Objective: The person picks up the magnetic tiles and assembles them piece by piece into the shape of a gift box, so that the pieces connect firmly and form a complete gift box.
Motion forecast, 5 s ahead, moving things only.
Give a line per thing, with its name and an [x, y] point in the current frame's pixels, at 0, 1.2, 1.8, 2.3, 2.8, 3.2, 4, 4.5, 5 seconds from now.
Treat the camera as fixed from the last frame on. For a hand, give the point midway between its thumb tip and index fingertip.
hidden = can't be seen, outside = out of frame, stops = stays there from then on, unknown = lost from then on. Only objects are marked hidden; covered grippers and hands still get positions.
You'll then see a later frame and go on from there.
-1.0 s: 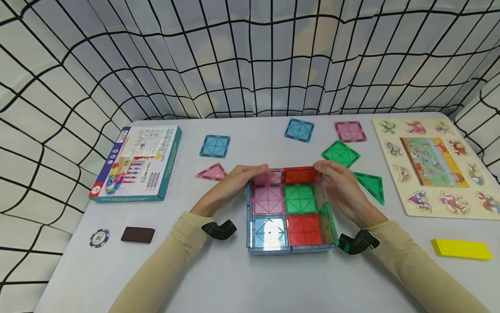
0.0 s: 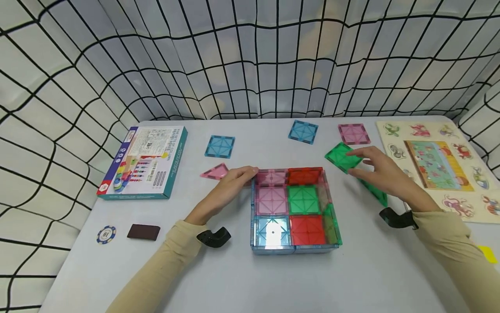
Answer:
green square magnetic tile: [344, 157] [311, 180] [309, 183] stops
blue square magnetic tile: [220, 146] [220, 146] [220, 146] [222, 147] [227, 143] [271, 186] stops
left hand: [249, 170] [249, 170] [245, 167] [220, 146] [226, 144] [270, 185] [274, 185] [272, 186] [258, 179]
right hand: [336, 164] [308, 182] [300, 185] [304, 184] [303, 184] [303, 184] [302, 185] [315, 164] [342, 140]

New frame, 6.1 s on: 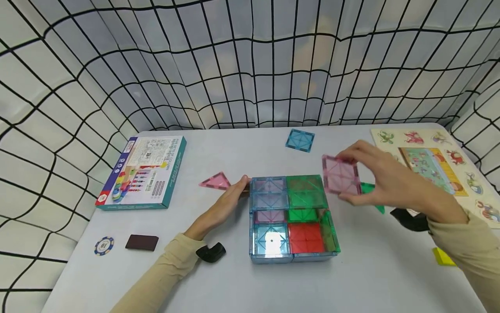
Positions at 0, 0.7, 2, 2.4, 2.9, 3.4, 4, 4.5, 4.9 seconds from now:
pink square magnetic tile: [341, 176] [314, 233] stops
blue square magnetic tile: [300, 140] [300, 140] [299, 141] [303, 144] [283, 200] [271, 231] stops
right hand: [328, 178] [299, 233] [293, 143] [294, 142] [279, 200] [261, 237] [302, 195] [355, 189] [357, 190]

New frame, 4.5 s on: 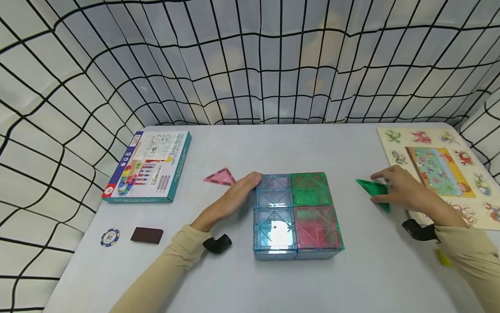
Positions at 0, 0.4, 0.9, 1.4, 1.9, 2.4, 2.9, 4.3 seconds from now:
green triangular magnetic tile: [376, 191] [376, 190] [377, 189] [379, 188] [374, 191] [342, 190] [317, 201] [321, 202]
pink triangular magnetic tile: [222, 177] [222, 177] [222, 177] [224, 177] [227, 180] [226, 181] [223, 181] [269, 203]
left hand: [253, 180] [253, 180] [233, 170] [217, 175] [217, 179] [218, 183] [218, 184] [245, 196]
right hand: [360, 188] [362, 189] [365, 188] [365, 188] [360, 192] [327, 194] [309, 208] [346, 192]

